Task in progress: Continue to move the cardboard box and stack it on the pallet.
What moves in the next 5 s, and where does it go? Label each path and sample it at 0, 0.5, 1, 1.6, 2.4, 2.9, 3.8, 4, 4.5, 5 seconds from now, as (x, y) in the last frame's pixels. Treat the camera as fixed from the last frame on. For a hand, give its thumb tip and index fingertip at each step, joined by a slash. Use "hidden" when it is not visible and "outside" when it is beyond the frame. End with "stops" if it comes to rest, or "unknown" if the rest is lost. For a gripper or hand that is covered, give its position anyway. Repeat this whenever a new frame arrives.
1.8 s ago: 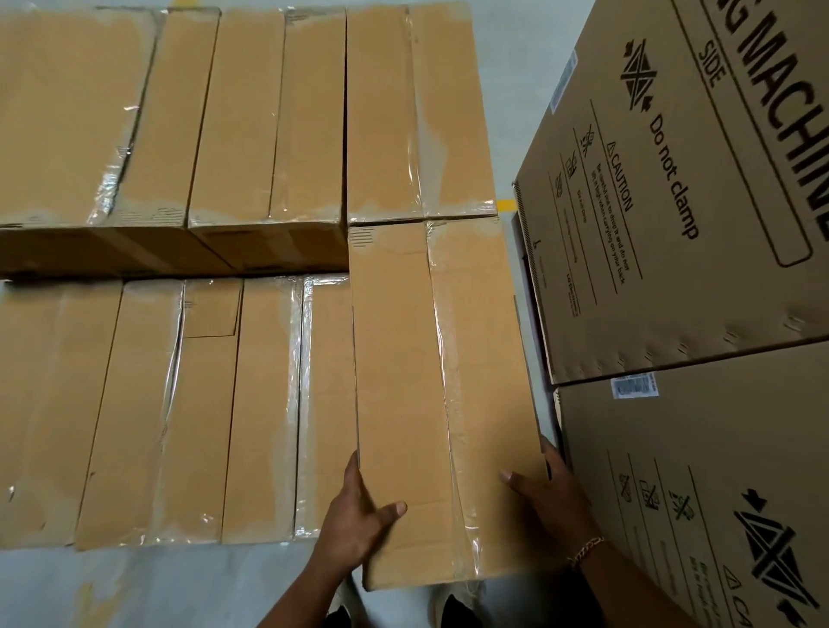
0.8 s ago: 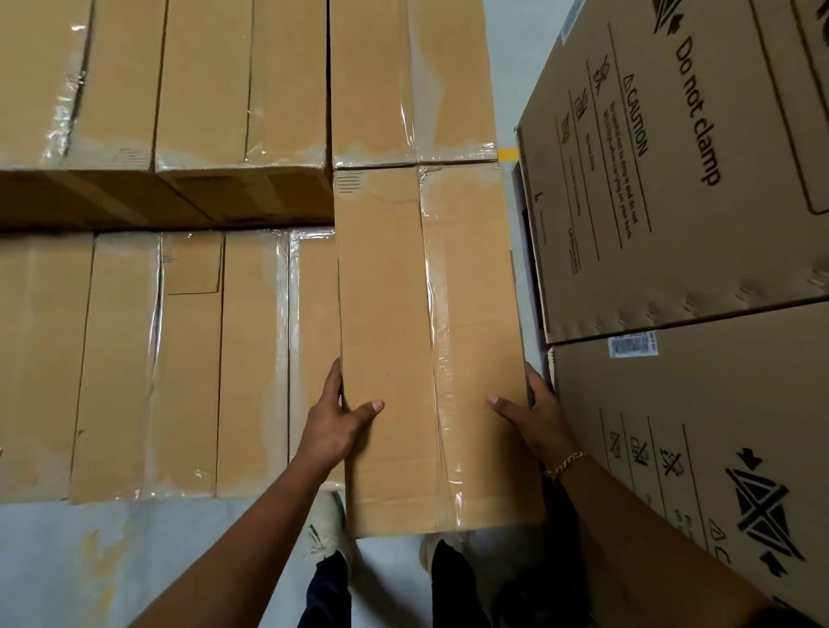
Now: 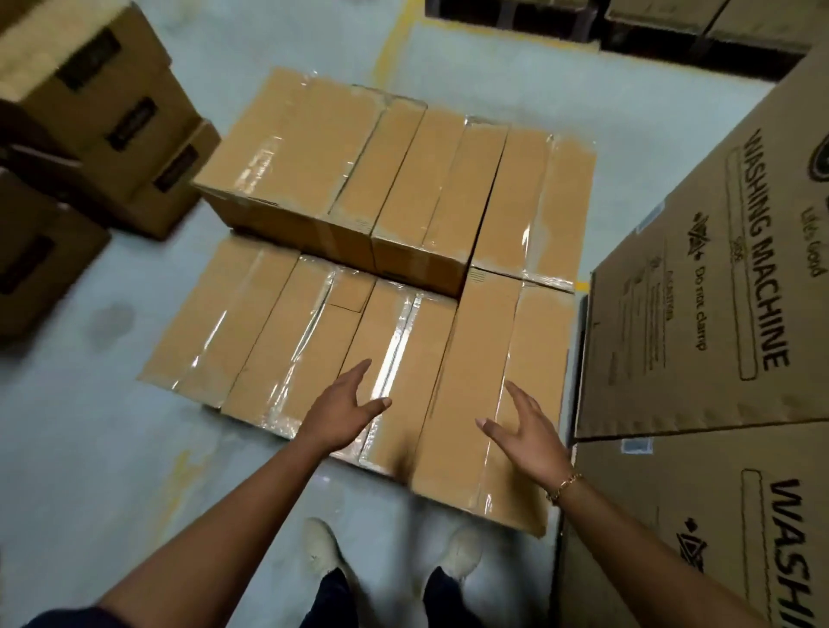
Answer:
left hand: (389, 397)/(368, 355) (24, 440)/(9, 394) outside outside outside outside outside outside outside outside
right hand: (480, 419)/(506, 380) (195, 375)/(238, 321) outside outside outside outside outside outside outside outside

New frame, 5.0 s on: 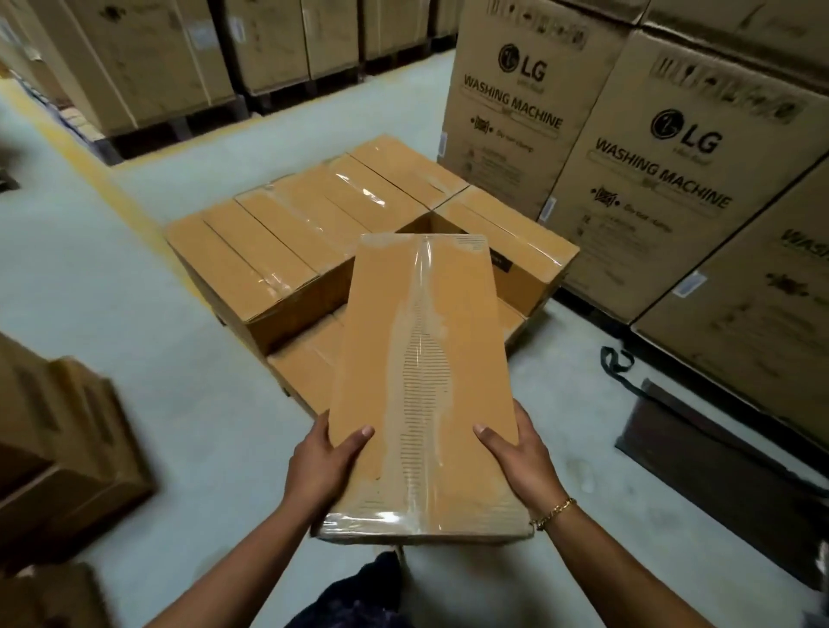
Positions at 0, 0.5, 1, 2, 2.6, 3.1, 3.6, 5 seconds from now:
cardboard box with torn top surface: (422, 375) (505, 305) (532, 277) (503, 295) (509, 290) (493, 274) (482, 266) (483, 248)
left hand: (368, 424)/(345, 410) (475, 334)/(448, 332) (535, 311)/(514, 308) (523, 330)/(495, 327) (561, 349)/(518, 335) (537, 335)/(496, 323) (525, 327)/(483, 313) (519, 299)/(478, 291)
right hand: (478, 423)/(496, 397) (555, 326)/(562, 313) (582, 274)/(576, 264) (545, 304)/(543, 293) (583, 332)/(563, 297) (559, 310)/(544, 275) (546, 300)/(538, 272) (552, 278)/(543, 260)

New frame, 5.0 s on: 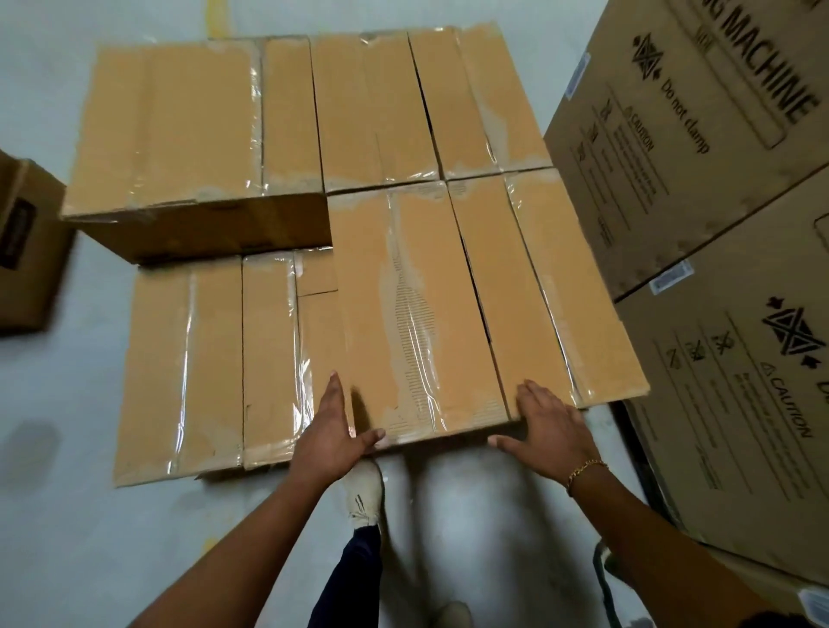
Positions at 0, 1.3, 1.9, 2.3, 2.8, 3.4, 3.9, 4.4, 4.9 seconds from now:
left hand: (383, 430)/(330, 367) outside unknown
right hand: (487, 431)/(519, 379) outside outside outside outside outside outside outside outside

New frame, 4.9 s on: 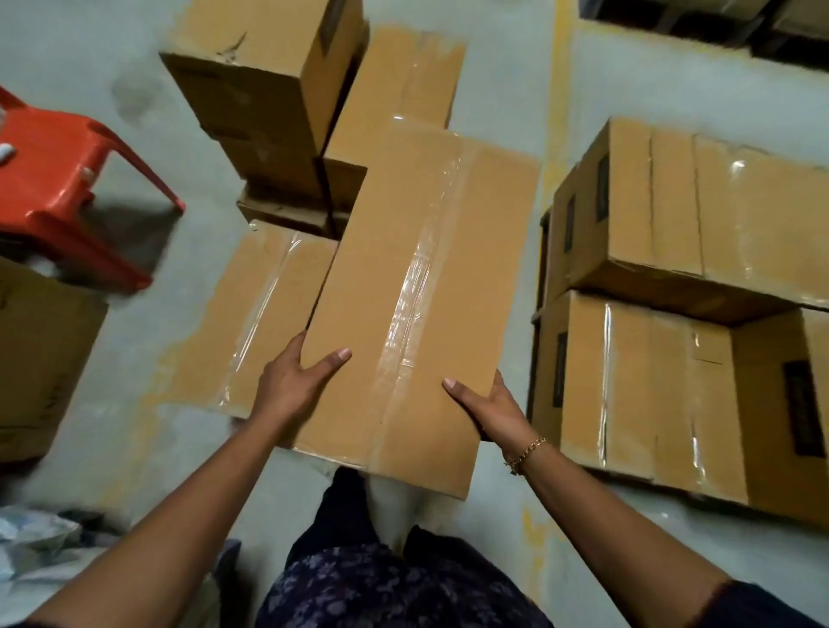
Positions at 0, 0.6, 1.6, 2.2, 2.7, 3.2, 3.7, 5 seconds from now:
cardboard box with clear tape: (414, 300) (668, 373) outside outside (807, 501) (786, 476) (792, 482) (788, 465)
left hand: (346, 348)/(308, 326) (588, 375)/(562, 355) outside/(786, 528) outside/(788, 530) (789, 544)/(751, 535) (776, 539)/(726, 505) (789, 614)/(734, 528) (765, 517)/(726, 499)
right hand: (447, 381)/(465, 361) (704, 464)/(715, 460) outside outside outside (828, 559)/outside outside (827, 565)/(825, 556)

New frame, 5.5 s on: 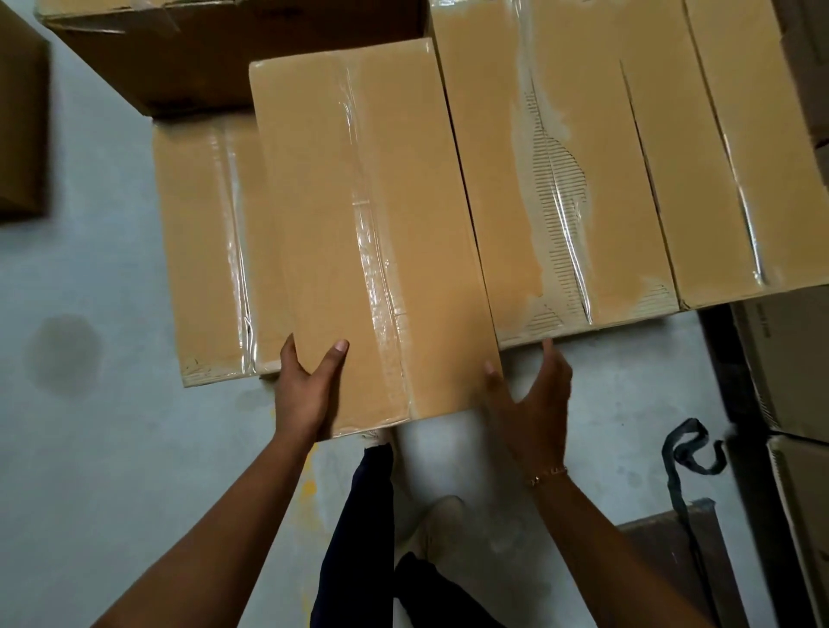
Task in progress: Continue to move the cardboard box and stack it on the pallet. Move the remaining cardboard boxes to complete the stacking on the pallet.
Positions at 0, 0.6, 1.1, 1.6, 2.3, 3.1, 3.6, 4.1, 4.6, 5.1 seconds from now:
cardboard box with clear tape: (373, 240) (372, 234) (369, 206) (373, 203) (375, 204) (400, 154) stops
left hand: (338, 342)/(297, 329) (328, 333)/(295, 321) (324, 299)/(286, 293) (325, 295)/(297, 298) (323, 314)/(293, 303) unknown
right hand: (481, 366)/(546, 336) (461, 389)/(499, 311) (461, 359)/(498, 311) (457, 346)/(496, 312) (466, 360)/(499, 296) outside/(328, 433) outside outside outside outside

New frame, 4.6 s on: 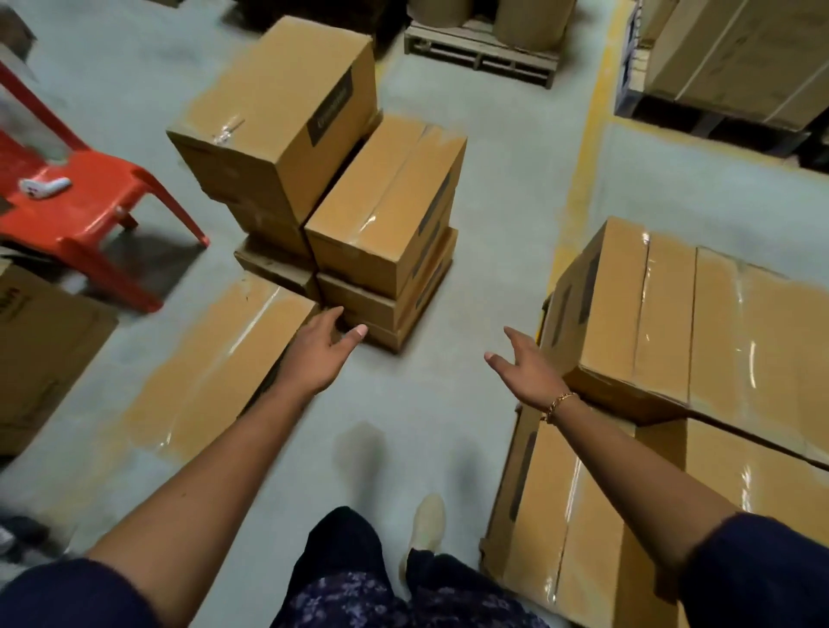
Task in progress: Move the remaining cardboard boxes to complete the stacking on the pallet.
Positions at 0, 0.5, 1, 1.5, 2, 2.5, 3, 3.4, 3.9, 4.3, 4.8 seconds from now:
cardboard box with black corner marks: (218, 365) (218, 365) (218, 365) (218, 365) (232, 362) (227, 385) (348, 452) (507, 593) (579, 587) (589, 562) (590, 564)
left hand: (362, 326)/(341, 306) (338, 223)/(327, 218) (291, 233)/(279, 235) (196, 320)/(181, 328) (179, 370)/(173, 365) (144, 389)/(153, 363) (253, 466)/(260, 417) (427, 627)/(424, 560) outside/(525, 579) (552, 620)/(538, 573) (555, 621)/(540, 573)
right hand: (487, 350)/(506, 326) (409, 244)/(430, 235) (353, 257)/(370, 255) (266, 339)/(285, 342) (225, 387)/(250, 388) (222, 424)/(247, 416) (355, 540)/(385, 513) outside outside outside outside

